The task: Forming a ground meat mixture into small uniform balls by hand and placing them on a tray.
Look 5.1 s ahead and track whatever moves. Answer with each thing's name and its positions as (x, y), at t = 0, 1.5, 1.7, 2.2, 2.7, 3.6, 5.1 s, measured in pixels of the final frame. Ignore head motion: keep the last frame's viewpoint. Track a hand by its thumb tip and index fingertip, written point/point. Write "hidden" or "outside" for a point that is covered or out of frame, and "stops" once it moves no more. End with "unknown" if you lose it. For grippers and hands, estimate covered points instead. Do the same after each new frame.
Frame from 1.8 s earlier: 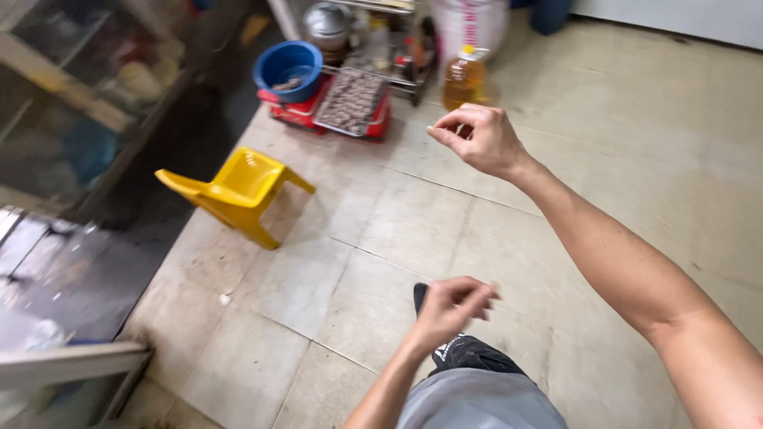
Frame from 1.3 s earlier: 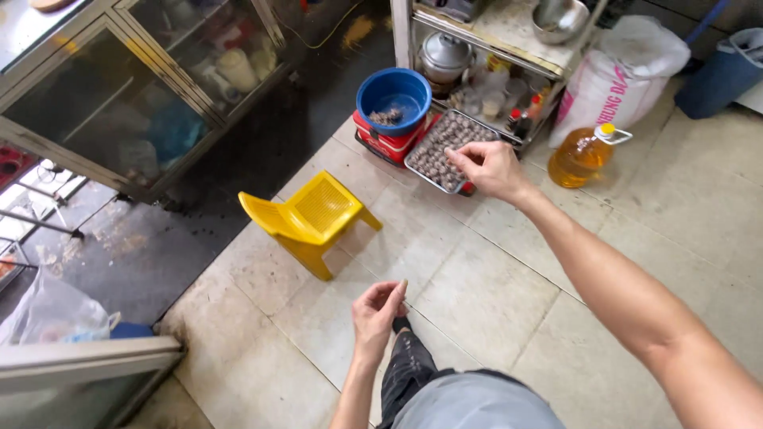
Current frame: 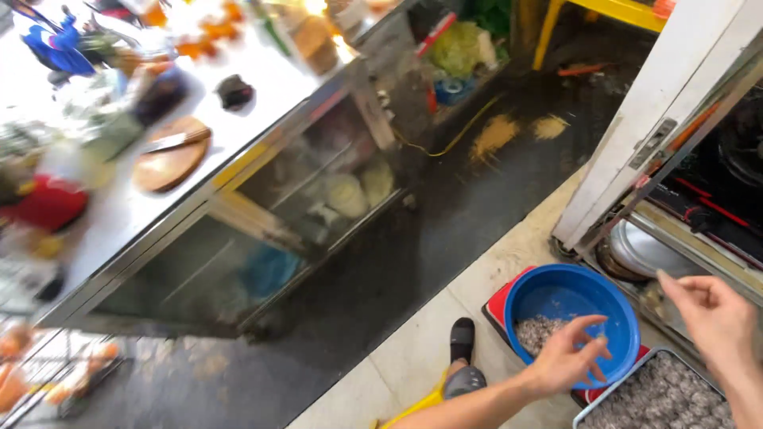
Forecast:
lump of ground meat mixture: hidden (556, 345) (556, 345) (552, 356) (597, 360) (607, 377) (606, 340)
left hand: (607, 346)/(612, 324) (558, 298)/(566, 292) (579, 326)/(583, 318) (618, 357)/(618, 344) (616, 329)/(613, 357) (627, 362)/(622, 385) (616, 319)/(623, 346)
right hand: (668, 281)/(675, 292) (596, 373)/(601, 368) (589, 372)/(593, 367) (556, 353)/(577, 353) (574, 362)/(601, 356) (633, 363)/(626, 381) (657, 397)/(633, 400)

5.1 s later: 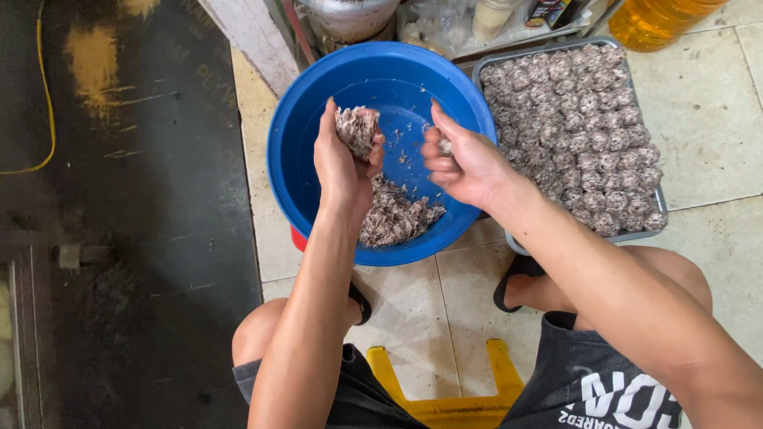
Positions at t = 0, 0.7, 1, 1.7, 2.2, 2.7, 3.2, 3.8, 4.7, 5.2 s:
lump of ground meat mixture: (355, 129) (303, 106) (276, 105) (292, 105) (309, 99) (346, 103) (351, 107) (355, 97) (400, 117) (408, 113)
small meatball: (445, 145) hidden hidden (426, 147) (430, 149) (417, 166) (427, 158) (564, 99) hidden hidden
left hand: (327, 100)/(367, 113) (265, 84)/(309, 80) (233, 86)/(281, 73) (254, 80)/(299, 74) (273, 66)/(317, 69) (323, 64)/(360, 79) (331, 65)/(368, 82) (337, 53)/(370, 73) (358, 80)/(400, 107) (390, 84)/(429, 112)
right hand: (440, 108)/(436, 137) (410, 109)/(420, 139) (410, 132)/(407, 115) (421, 155)/(412, 144) (435, 147)/(424, 138) (414, 132)/(410, 153) (439, 120)/(424, 150) (562, 67)/(555, 87) (380, 108)/(392, 90) (389, 75)/(404, 100)

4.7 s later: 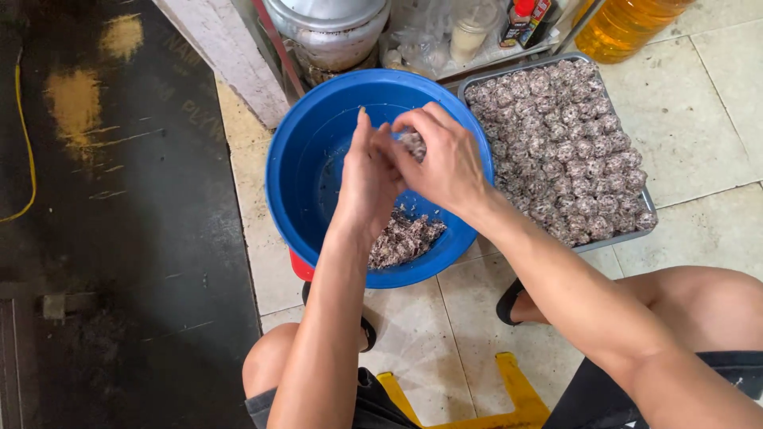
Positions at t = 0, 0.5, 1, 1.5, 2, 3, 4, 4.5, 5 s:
lump of ground meat mixture: (403, 148) (411, 143) (386, 123) (389, 146) (403, 151) (368, 134) (370, 127) (383, 111) (388, 124)
small meatball: hidden hidden (441, 123) (443, 153) (439, 139) (431, 172) (446, 160) (597, 81) (564, 67)
left hand: (361, 115)/(400, 136) (392, 117)/(430, 141) (370, 116)/(382, 112) (376, 107)/(388, 113) (390, 114)/(413, 128) (359, 111)/(369, 115) (364, 102)/(374, 108) (375, 85)/(385, 88) (380, 98)/(394, 106)
right hand: (386, 141)/(396, 124) (392, 111)/(406, 132) (445, 98)/(429, 104) (434, 115)/(422, 135) (408, 137)/(399, 130) (433, 132)/(436, 160) (458, 122)/(441, 142) (621, 48)/(596, 67) (557, 70)/(557, 57)

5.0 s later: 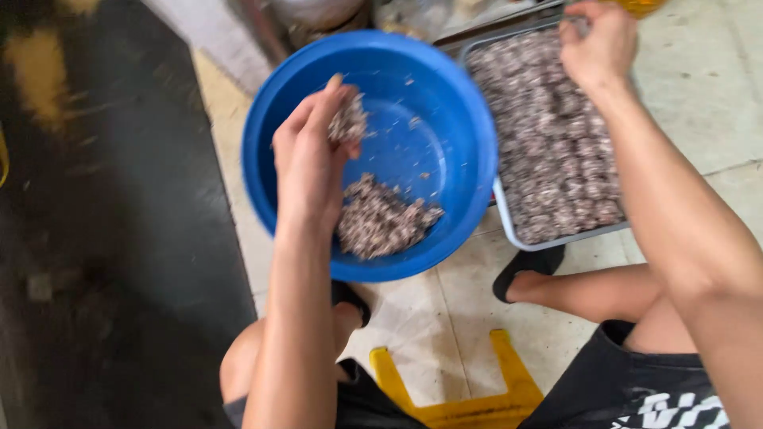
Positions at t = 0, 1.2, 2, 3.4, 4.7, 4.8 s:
lump of ground meat mixture: (347, 118) (245, 196) (280, 155) hidden (356, 119) (350, 118)
small meatball: hidden hidden hidden hidden (384, 97) (418, 95)
left hand: (334, 87)/(354, 93) (230, 169)/(254, 179) (240, 117)/(269, 127) (282, 110)/(329, 112) (332, 86)/(361, 94) (324, 80)/(357, 96)
right hand: (569, 29)/(569, 12) (322, 225)/(335, 191) (355, 139)/(360, 106) (297, 140)/(315, 121) (370, 48)/(368, 74) (424, 35)/(393, 74)

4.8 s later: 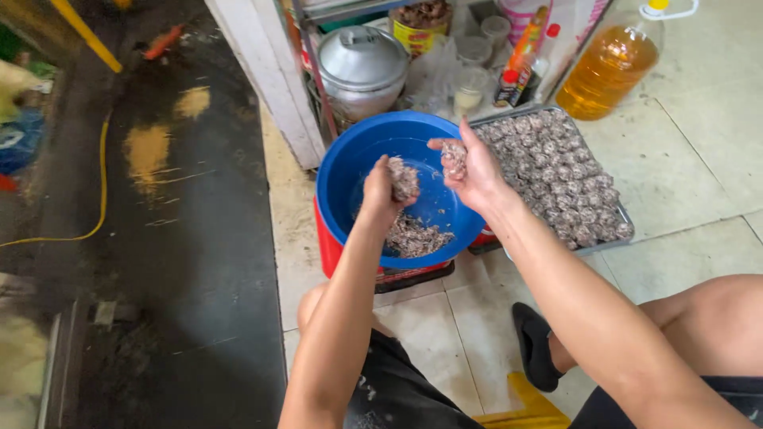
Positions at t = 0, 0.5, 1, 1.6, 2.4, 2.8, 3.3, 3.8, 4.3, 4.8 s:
small meatball: (454, 158) (437, 203) (442, 198) (542, 155) (564, 103) hidden hidden hidden hidden hidden
left hand: (386, 155)/(408, 165) (372, 152)/(402, 160) (374, 160)/(402, 167) (383, 153)/(410, 162) (386, 143)/(408, 151) (395, 147)/(415, 157) (368, 153)/(411, 163) (379, 158)/(410, 188) (383, 156)/(413, 178) (383, 149)/(413, 171)
right hand: (458, 123)/(438, 146) (436, 174)/(430, 185) (445, 179)/(435, 184) (550, 134)/(534, 142) (552, 94)/(548, 103) (554, 95)/(552, 89) (403, 161)/(400, 153) (381, 156)/(396, 168) (385, 151)/(394, 166) (396, 145)/(393, 156)

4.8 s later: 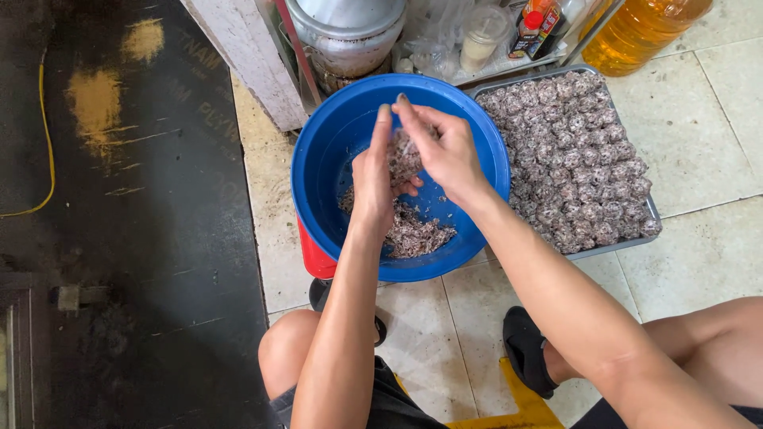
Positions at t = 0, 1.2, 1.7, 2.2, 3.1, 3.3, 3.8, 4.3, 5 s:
lump of ground meat mixture: (403, 157) (386, 161) (382, 152) (379, 151) (369, 153) (393, 160) (414, 174) (376, 165) (381, 159)
small meatball: hidden (434, 171) (470, 147) (550, 134) hidden hidden hidden hidden hidden
small meatball: hidden hidden hidden hidden hidden hidden hidden (453, 157) (422, 173)
left hand: (382, 117)/(418, 146) (374, 116)/(393, 132) (374, 109)/(390, 124) (374, 107)/(387, 122) (338, 114)/(381, 129) (360, 113)/(405, 131) (385, 131)/(412, 174) (338, 122)/(388, 134) (345, 119)/(391, 129)
right hand: (400, 114)/(394, 126) (435, 145)/(426, 157) (477, 123)/(464, 130) (556, 111)/(541, 118) (567, 86)/(567, 70) (438, 114)/(427, 116) (392, 136)/(404, 154) (458, 111)/(449, 148) (439, 140)/(418, 152)

